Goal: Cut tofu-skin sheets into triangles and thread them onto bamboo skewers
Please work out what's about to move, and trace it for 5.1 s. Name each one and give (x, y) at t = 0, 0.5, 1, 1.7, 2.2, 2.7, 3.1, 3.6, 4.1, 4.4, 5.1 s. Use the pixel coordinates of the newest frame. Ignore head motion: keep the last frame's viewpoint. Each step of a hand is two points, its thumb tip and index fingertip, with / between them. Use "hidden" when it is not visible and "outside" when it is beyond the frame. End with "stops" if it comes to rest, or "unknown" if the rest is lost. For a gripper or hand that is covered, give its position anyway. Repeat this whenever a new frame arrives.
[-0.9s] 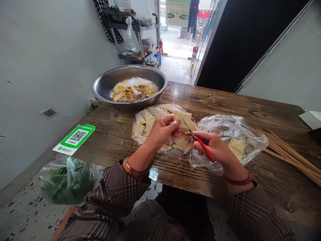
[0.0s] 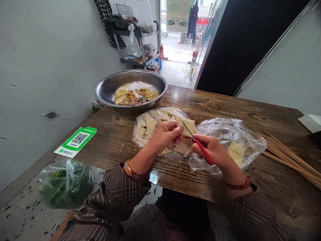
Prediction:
red-handled scissors: (199, 145) (196, 144) (196, 144) (212, 132) (215, 130) (206, 132) (212, 127) (212, 127) (198, 140) stops
pale tofu-skin square: hidden hidden hidden (188, 129) (190, 131) (189, 122) (202, 130) (197, 131) (176, 115) (179, 119) (181, 119)
left hand: (188, 128)/(183, 135) (186, 125)/(181, 129) (186, 128)/(182, 133) (177, 122)/(179, 116) (182, 125)/(179, 126) (183, 125)/(181, 124) (196, 138)/(195, 138) (196, 133)/(193, 131) (177, 118)/(172, 117) (180, 120)/(175, 120) (182, 122)/(176, 122)
right hand: (189, 146)/(189, 148) (187, 148)/(188, 147) (187, 147)/(195, 151) (211, 130)/(198, 127) (214, 128)/(203, 125) (205, 129)/(196, 127) (204, 129)/(203, 121) (200, 131)/(202, 119) (190, 143)/(186, 134) (190, 143)/(183, 138) (190, 144)/(183, 138)

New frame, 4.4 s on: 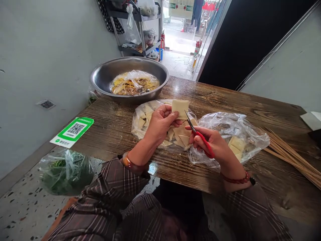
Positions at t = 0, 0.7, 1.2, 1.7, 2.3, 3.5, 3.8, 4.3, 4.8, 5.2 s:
red-handled scissors: (198, 135) (198, 135) (197, 135) (198, 137) (198, 137) (195, 136) (203, 127) (211, 122) stops
pale tofu-skin square: (180, 110) (182, 111) (180, 111) (184, 117) (184, 118) (185, 124) (174, 110) hidden hidden hidden
left hand: (181, 112)/(175, 112) (183, 114)/(177, 114) (182, 113)/(177, 114) (186, 116)/(182, 121) (185, 115)/(180, 120) (187, 119)/(181, 124) (176, 109)/(174, 111) (183, 120)/(183, 118) (184, 133)/(182, 128) (185, 121)/(185, 122)
right hand: (191, 137)/(183, 131) (191, 137)/(182, 132) (189, 138)/(183, 132) (189, 140)/(184, 132) (189, 141)/(184, 134) (184, 138)/(184, 138) (197, 126)/(189, 123) (207, 120)/(199, 117) stops

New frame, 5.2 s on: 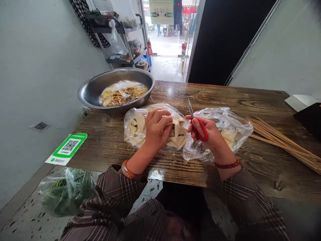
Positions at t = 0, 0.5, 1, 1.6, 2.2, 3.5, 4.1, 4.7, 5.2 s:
red-handled scissors: (196, 121) (193, 122) (201, 120) (200, 118) (189, 133) (188, 134) (188, 134) (188, 130) (189, 127)
folded pale tofu-skin sheet: (177, 126) (183, 128) (189, 132) (184, 132) (159, 116) (164, 124) (169, 125) (162, 116) (164, 116)
left hand: (173, 123)/(173, 123) (174, 126)/(176, 126) (181, 133)/(186, 116) (183, 134)/(180, 133) (161, 114)/(158, 110) (170, 120)/(167, 117) (173, 124)/(172, 121) (166, 116)/(163, 112) (166, 118)/(165, 116)
right hand: (192, 119)/(185, 119) (187, 127)/(184, 117) (194, 131)/(191, 112) (191, 126)/(191, 111) (183, 141)/(179, 130) (181, 138)/(174, 133) (180, 139)/(176, 135) (180, 133)/(176, 127) (182, 130)/(177, 124)

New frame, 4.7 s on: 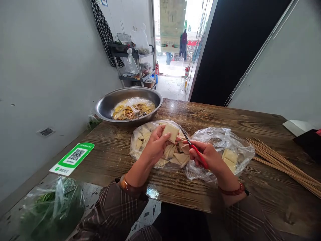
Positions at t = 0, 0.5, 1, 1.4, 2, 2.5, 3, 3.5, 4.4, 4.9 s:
folded pale tofu-skin sheet: (171, 133) (173, 133) (170, 129) (172, 131) (175, 134) (175, 134) (178, 136) (177, 137) (180, 144) (178, 142)
left hand: (174, 133)/(172, 129) (175, 135)/(173, 133) (173, 131)/(171, 130) (175, 134)/(173, 132) (177, 135)/(175, 137) (177, 136)/(174, 139) (180, 139)/(178, 141) (177, 134)/(175, 140) (183, 141)/(178, 148) (179, 136)/(175, 144)
right hand: (187, 150)/(181, 144) (189, 148)/(183, 141) (188, 152)/(183, 144) (187, 155)/(181, 147) (186, 157)/(181, 150) (185, 158)/(180, 152) (185, 157)/(180, 151) (185, 158)/(182, 153) (184, 159)/(183, 154) (186, 159)/(184, 150)

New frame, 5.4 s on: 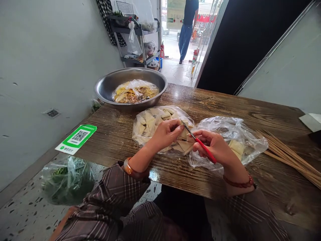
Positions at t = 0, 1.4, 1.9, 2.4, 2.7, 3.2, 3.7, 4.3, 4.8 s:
red-handled scissors: (199, 142) (216, 127) (216, 126) (207, 127) (209, 124) (213, 121) (207, 127) (199, 138) (200, 139)
pale tofu-skin square: hidden (196, 136) (186, 120) (190, 127) (195, 126) (198, 126) (184, 116) (181, 116) (182, 118)
left hand: (185, 126)/(179, 135) (193, 135)/(192, 133) (184, 119)/(181, 121) (187, 125)/(188, 123) (191, 129)/(193, 125) (198, 131)/(192, 120) (188, 120)/(184, 121) (185, 118)/(181, 119) (185, 120)/(183, 121)
right hand: (190, 145)/(191, 140) (210, 125)/(207, 122) (210, 124)/(207, 122) (203, 128)/(199, 124) (199, 127)/(202, 119) (202, 127)/(209, 115) (199, 130)/(200, 119) (192, 142)/(185, 134) (193, 142)/(186, 135)

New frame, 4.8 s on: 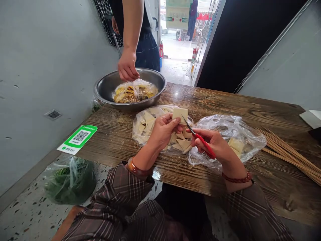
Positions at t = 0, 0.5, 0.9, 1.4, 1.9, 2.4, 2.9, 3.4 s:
red-handled scissors: (199, 137) (198, 138) (198, 138) (198, 138) (198, 139) (198, 139) (198, 141) (215, 124)
pale tofu-skin square: (180, 116) (179, 116) (182, 118) (182, 120) (185, 123) (187, 126) (185, 129) (170, 115)
left hand: (183, 119)/(181, 120) (183, 119)/(181, 120) (185, 121)/(183, 123) (184, 119)/(181, 122) (186, 120)/(183, 125) (188, 123)/(185, 127) (187, 123)/(182, 127) (170, 116)/(171, 109)
right hand: (192, 140)/(185, 133) (191, 142)/(186, 133) (191, 141)/(186, 132) (190, 142)/(185, 133) (189, 143)/(186, 133) (189, 143)/(186, 132) (189, 142)/(186, 137) (209, 124)/(204, 118)

